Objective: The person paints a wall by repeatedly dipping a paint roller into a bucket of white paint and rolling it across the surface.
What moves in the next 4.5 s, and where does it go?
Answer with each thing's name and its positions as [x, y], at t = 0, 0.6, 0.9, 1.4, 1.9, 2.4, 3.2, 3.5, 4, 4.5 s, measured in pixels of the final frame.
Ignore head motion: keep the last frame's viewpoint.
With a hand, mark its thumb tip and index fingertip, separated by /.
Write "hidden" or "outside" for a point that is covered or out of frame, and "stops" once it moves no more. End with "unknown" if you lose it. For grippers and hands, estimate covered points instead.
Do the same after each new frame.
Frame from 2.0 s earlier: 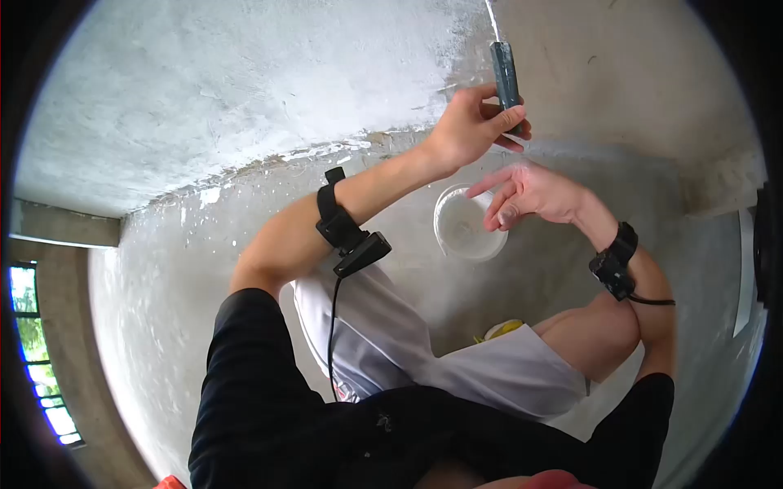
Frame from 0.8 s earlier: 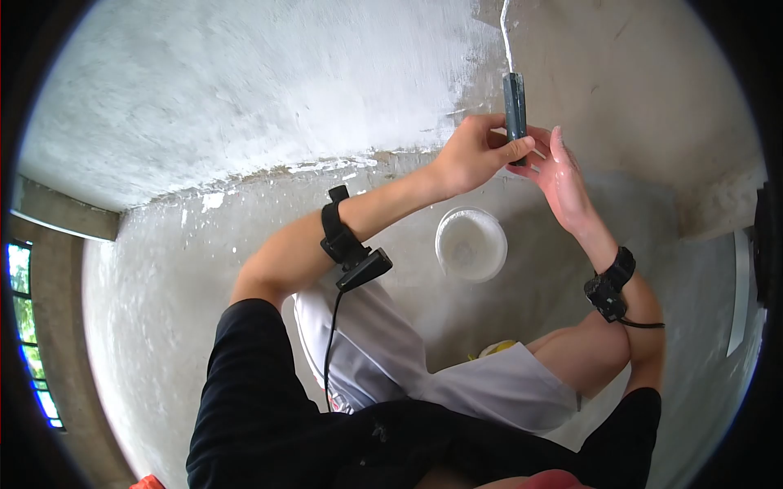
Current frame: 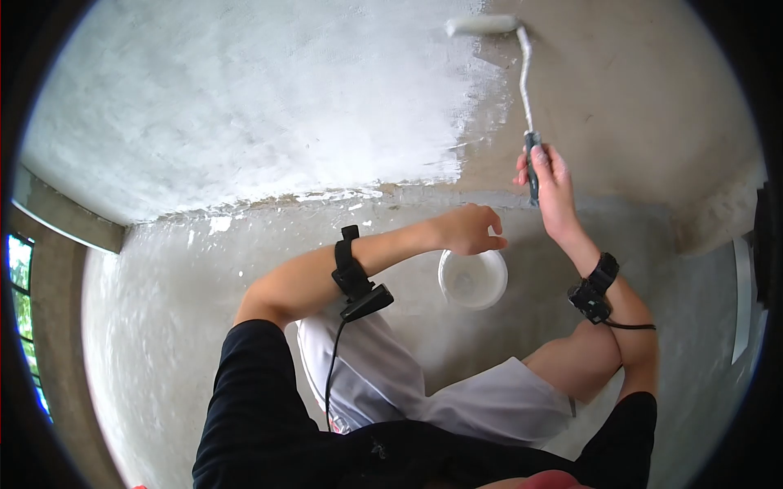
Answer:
small paint roller with dark handle: [527, 108] [528, 117] [525, 119] [524, 120] [525, 115] [518, 125] [531, 135] [530, 144] [526, 126] [535, 153]
left hand: [504, 243]/[494, 231] [487, 244]/[480, 235] [487, 261]/[482, 251] [487, 260]/[483, 250] [484, 170]/[473, 148] [494, 191]/[488, 193] [480, 148]/[538, 184] [489, 152]/[549, 192] [502, 166]/[557, 201] [499, 168]/[549, 205]
right hand: [534, 148]/[522, 154] [536, 149]/[514, 161] [535, 151]/[512, 163] [533, 149]/[512, 162] [530, 150]/[510, 164] [531, 159]/[514, 174] [541, 174]/[534, 185] [540, 177]/[533, 189] [536, 159]/[523, 168] [546, 184]/[535, 193]

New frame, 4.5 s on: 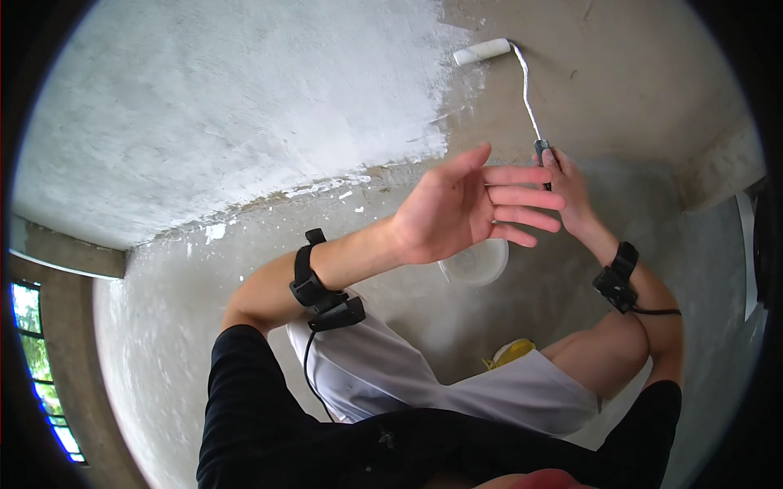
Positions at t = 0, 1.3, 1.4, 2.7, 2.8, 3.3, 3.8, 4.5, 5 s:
left hand: [486, 139]/[553, 179] [523, 217]/[550, 151] [517, 221]/[549, 155] [520, 235]/[519, 203] [520, 237]/[523, 197] [518, 266]/[539, 213] [517, 308]/[562, 224] [519, 260]/[551, 170] [521, 280]/[564, 212]

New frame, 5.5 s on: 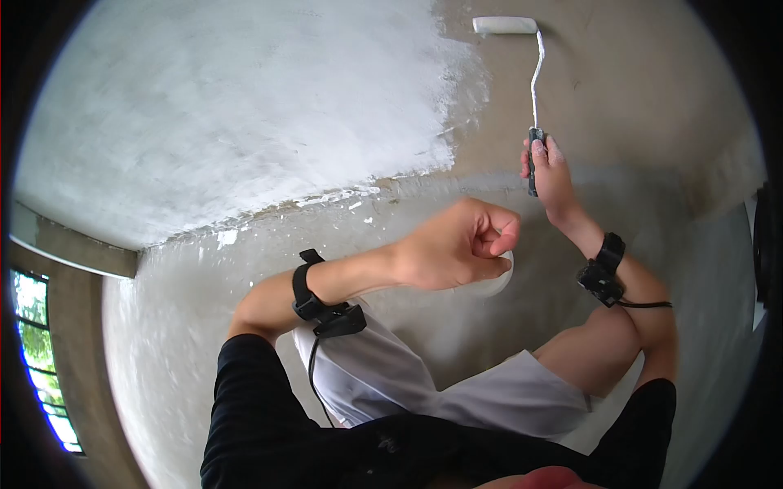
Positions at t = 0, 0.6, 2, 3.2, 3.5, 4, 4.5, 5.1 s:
small paint roller with dark handle: [535, 104] [532, 123] [534, 140] [539, 127] [552, 80] [536, 105] [526, 111] [527, 120]
left hand: [506, 269]/[482, 249] [486, 280]/[502, 260] [492, 281]/[495, 260] [492, 198]/[514, 193] [501, 218]/[537, 184] [492, 268]/[550, 205] [466, 272]/[549, 204] [478, 270]/[538, 187]
right hand: [536, 141]/[524, 147] [536, 156]/[528, 164] [539, 170]/[532, 182] [547, 156]/[538, 168] [570, 115]/[557, 133] [543, 139]/[532, 151] [532, 144]/[520, 154] [534, 151]/[523, 166]

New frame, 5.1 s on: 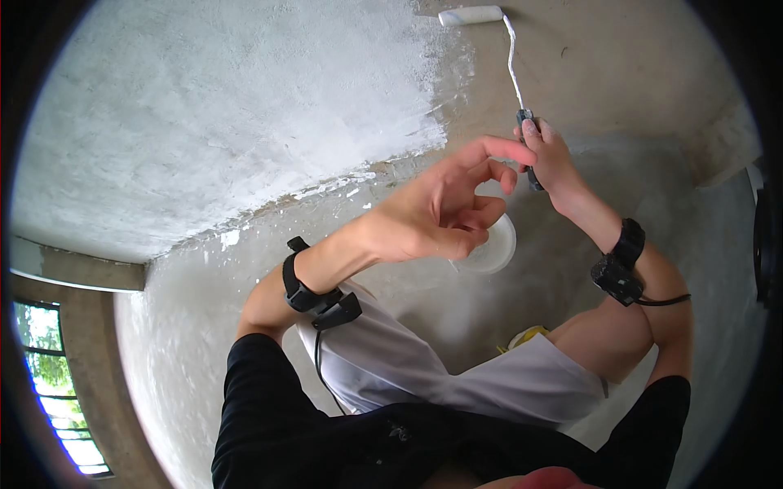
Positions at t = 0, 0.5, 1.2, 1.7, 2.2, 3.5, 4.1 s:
small paint roller with dark handle: [516, 88] [508, 87] [514, 88] [512, 88] [511, 79] [511, 88] [495, 46]
left hand: [472, 252]/[531, 157] [505, 214]/[520, 126] [467, 226]/[533, 130] [472, 235]/[531, 121] [445, 215]/[539, 145] [496, 248]/[476, 237] [499, 252]/[507, 253]
right hand: [528, 120]/[517, 136] [514, 119]/[502, 136] [524, 121]/[513, 137] [519, 123]/[509, 138] [517, 115]/[503, 130] [519, 121]/[508, 136] [493, 83]/[482, 99]

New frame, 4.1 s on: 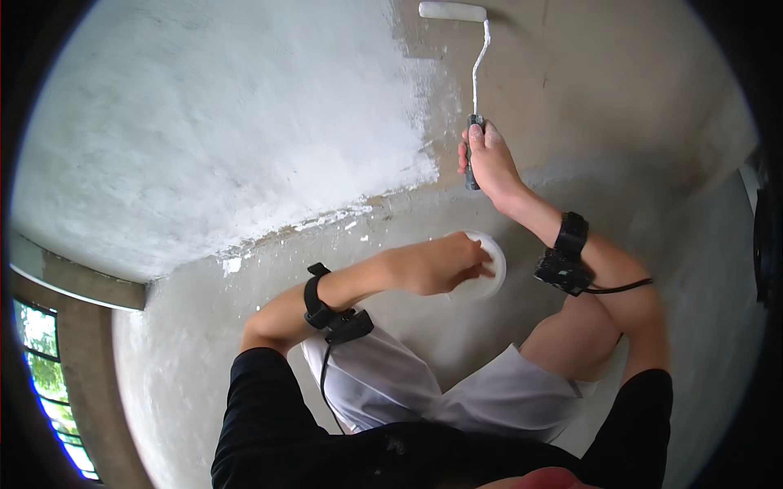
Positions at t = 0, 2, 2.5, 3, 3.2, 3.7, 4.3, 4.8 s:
small paint roller with dark handle: [475, 90] hidden hidden hidden hidden [586, 120] [534, 88] [548, 33]

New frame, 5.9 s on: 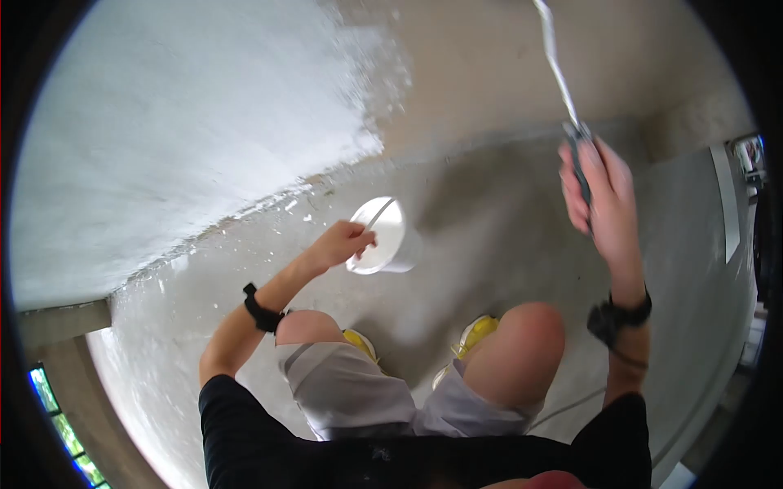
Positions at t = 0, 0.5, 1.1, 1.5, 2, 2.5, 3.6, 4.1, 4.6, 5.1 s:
white paint bucket: [383, 236] [64, 311] hidden hidden hidden hidden hidden hidden hidden hidden
left hand: [373, 235]/[372, 249] [138, 329]/[154, 349] unknown

